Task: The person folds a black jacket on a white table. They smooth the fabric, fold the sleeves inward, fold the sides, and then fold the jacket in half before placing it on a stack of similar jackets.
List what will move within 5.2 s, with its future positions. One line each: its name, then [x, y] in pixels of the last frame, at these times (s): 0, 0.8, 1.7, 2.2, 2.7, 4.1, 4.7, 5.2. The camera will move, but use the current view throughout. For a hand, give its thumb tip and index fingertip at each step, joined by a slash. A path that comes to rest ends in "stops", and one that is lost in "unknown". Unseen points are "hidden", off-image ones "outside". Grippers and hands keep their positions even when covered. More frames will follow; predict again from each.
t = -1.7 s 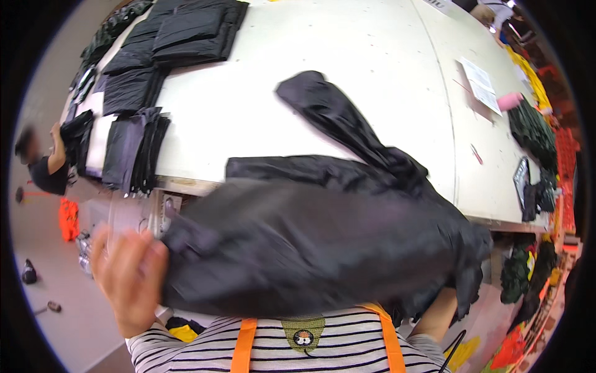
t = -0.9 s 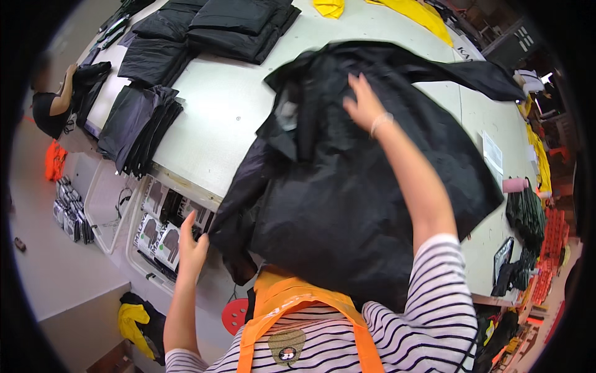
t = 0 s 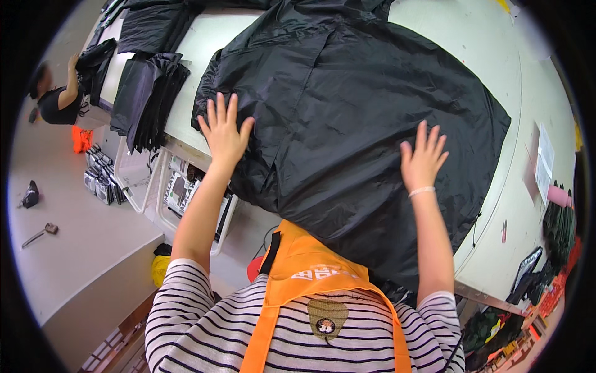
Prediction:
black jacket: [349, 131] [351, 133] [371, 147] [397, 159] [378, 123] [368, 123] [402, 137] [385, 109]
left hand: [250, 120]/[233, 95] [256, 143]/[250, 112] [203, 184]/[215, 181] [130, 96]/[168, 82] [235, 108]/[224, 116] [213, 118]/[207, 118] [339, 133]/[339, 97] [336, 114]/[330, 84]
right hand: [405, 143]/[424, 123] [357, 153]/[375, 132] [451, 269]/[462, 266] [496, 239]/[505, 233] [480, 234]/[475, 241] [479, 206]/[492, 201] [489, 222]/[482, 225] [467, 198]/[469, 193]

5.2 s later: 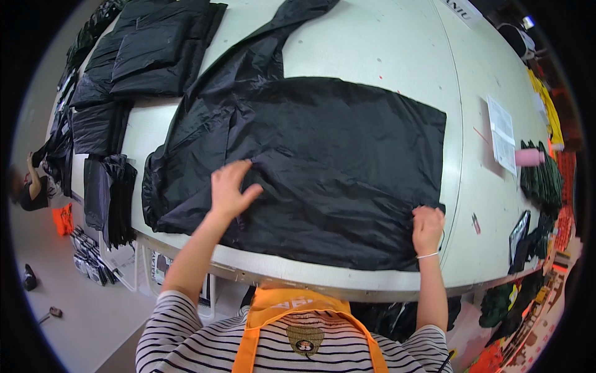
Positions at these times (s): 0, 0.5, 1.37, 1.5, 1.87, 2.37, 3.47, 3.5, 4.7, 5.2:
black jacket: [303, 168] [310, 161] [296, 217] [294, 218] [284, 211] [241, 203] [256, 255] [257, 256] [329, 211] [317, 203]
left hand: [259, 189]/[247, 162] [231, 85]/[217, 64] [193, 239]/[186, 215] [188, 235]/[186, 220] [200, 228]/[196, 218] [203, 239]/[201, 225] [170, 174]/[167, 161] [175, 180]/[175, 169] [249, 204]/[240, 172] [354, 229]/[365, 202]
right hand: [416, 216]/[417, 210] [395, 111]/[390, 88] [372, 270]/[380, 253] [379, 266]/[383, 256] [391, 262]/[399, 253] [228, 62]/[239, 48] unknown

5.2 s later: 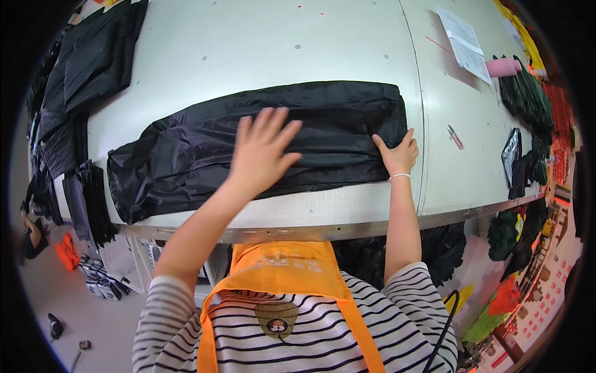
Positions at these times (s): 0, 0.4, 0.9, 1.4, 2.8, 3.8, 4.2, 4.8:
black jacket: [265, 145] [268, 147] [216, 152] [212, 154] [166, 166] [143, 166] [151, 171] [163, 179]
folded black pants: [90, 58] [90, 58] [90, 58] [90, 58] [84, 66] [218, 165] [230, 148] [211, 152]
left hand: [294, 155]/[296, 122] [343, 149]/[337, 116] [253, 120]/[260, 127] [246, 136]/[247, 135] [220, 180]/[210, 127] [209, 160]/[211, 142] [143, 152]/[132, 138] [136, 162]/[128, 165]
right hand: [375, 138]/[415, 129] [388, 122]/[395, 103] [283, 135]/[283, 122] [312, 95]/[312, 87] [120, 42]/[123, 46] [291, 158]/[289, 154] [300, 144]/[315, 122] [239, 147]/[229, 119]

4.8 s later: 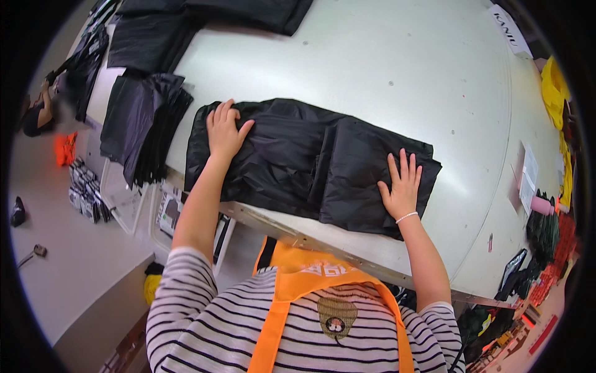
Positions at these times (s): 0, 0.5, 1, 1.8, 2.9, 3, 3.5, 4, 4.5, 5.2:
black jacket: [275, 159] [265, 150] [270, 144] [384, 171] [371, 220] [372, 218] [375, 218] [359, 157] [330, 154] [423, 222]
black zippered pouch: [130, 121] [130, 121] [130, 121] [130, 121] [130, 121] [130, 121] [130, 121] [130, 121] [127, 125] [316, 142]
left hand: [250, 120]/[237, 116] [203, 183]/[201, 192] [203, 174]/[203, 152] [392, 236]/[389, 232] [346, 262]/[325, 233] [344, 258]/[321, 234] [350, 248]/[320, 228] [345, 197]/[333, 178] [166, 130]/[146, 115] [336, 207]/[346, 185]
right hand: [380, 182]/[390, 156] [378, 177]/[388, 152] [374, 171]/[388, 148] [425, 160]/[435, 143] [408, 223]/[421, 217] [407, 224]/[423, 218] [381, 237]/[419, 218] [327, 198]/[356, 167] [330, 200]/[335, 162] [416, 245]/[419, 234]

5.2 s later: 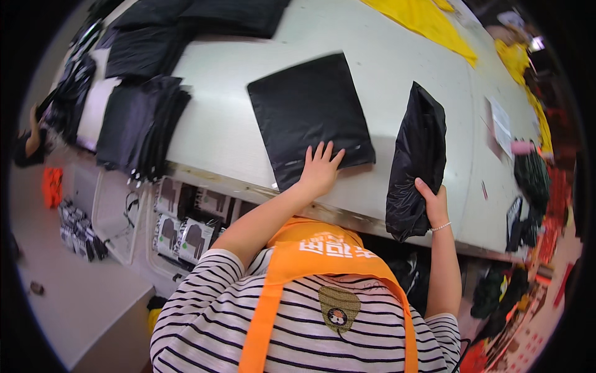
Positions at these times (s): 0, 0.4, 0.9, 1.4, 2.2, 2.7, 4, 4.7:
black jacket: [417, 160] [426, 208] [323, 189] [332, 166] [358, 208] [352, 211] [334, 170] [360, 140]
black zippered pouch: [309, 117] [332, 130] [335, 118] [340, 103] [346, 126] [307, 123] [364, 119] [371, 112]
left hand: [336, 172]/[342, 150] [330, 164]/[330, 154] [325, 148]/[320, 147] [291, 149]/[294, 152] [332, 207]/[334, 200] [375, 151]/[368, 148] [338, 182]/[337, 171] [349, 191]/[342, 176]
right hand: [417, 180]/[416, 175] [420, 227]/[426, 215] [348, 225]/[342, 205] [349, 192]/[352, 178] [360, 175]/[367, 176] [338, 183]/[341, 170] [342, 146]/[356, 166] [363, 171]/[355, 169]

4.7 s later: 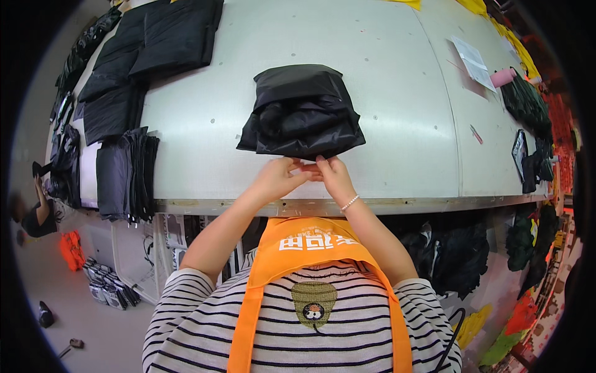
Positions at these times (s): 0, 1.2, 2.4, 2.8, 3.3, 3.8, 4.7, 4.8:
black zippered pouch: [300, 95] [325, 106] [324, 108] [323, 114] [335, 120] [328, 144] [334, 152] [336, 151]
left hand: [305, 178]/[297, 166] [327, 135]/[357, 110] [352, 144]/[358, 138] [362, 142]/[372, 128] [372, 135]/[383, 121] [357, 147]/[358, 120] [372, 116]/[363, 117] [372, 116]/[363, 117]
right hand: [317, 154]/[311, 156] [350, 154]/[347, 154] [354, 179]/[352, 169] [351, 176]/[352, 176] [368, 157]/[373, 150] [367, 143]/[370, 137] [378, 119]/[379, 120] [379, 123]/[379, 122]

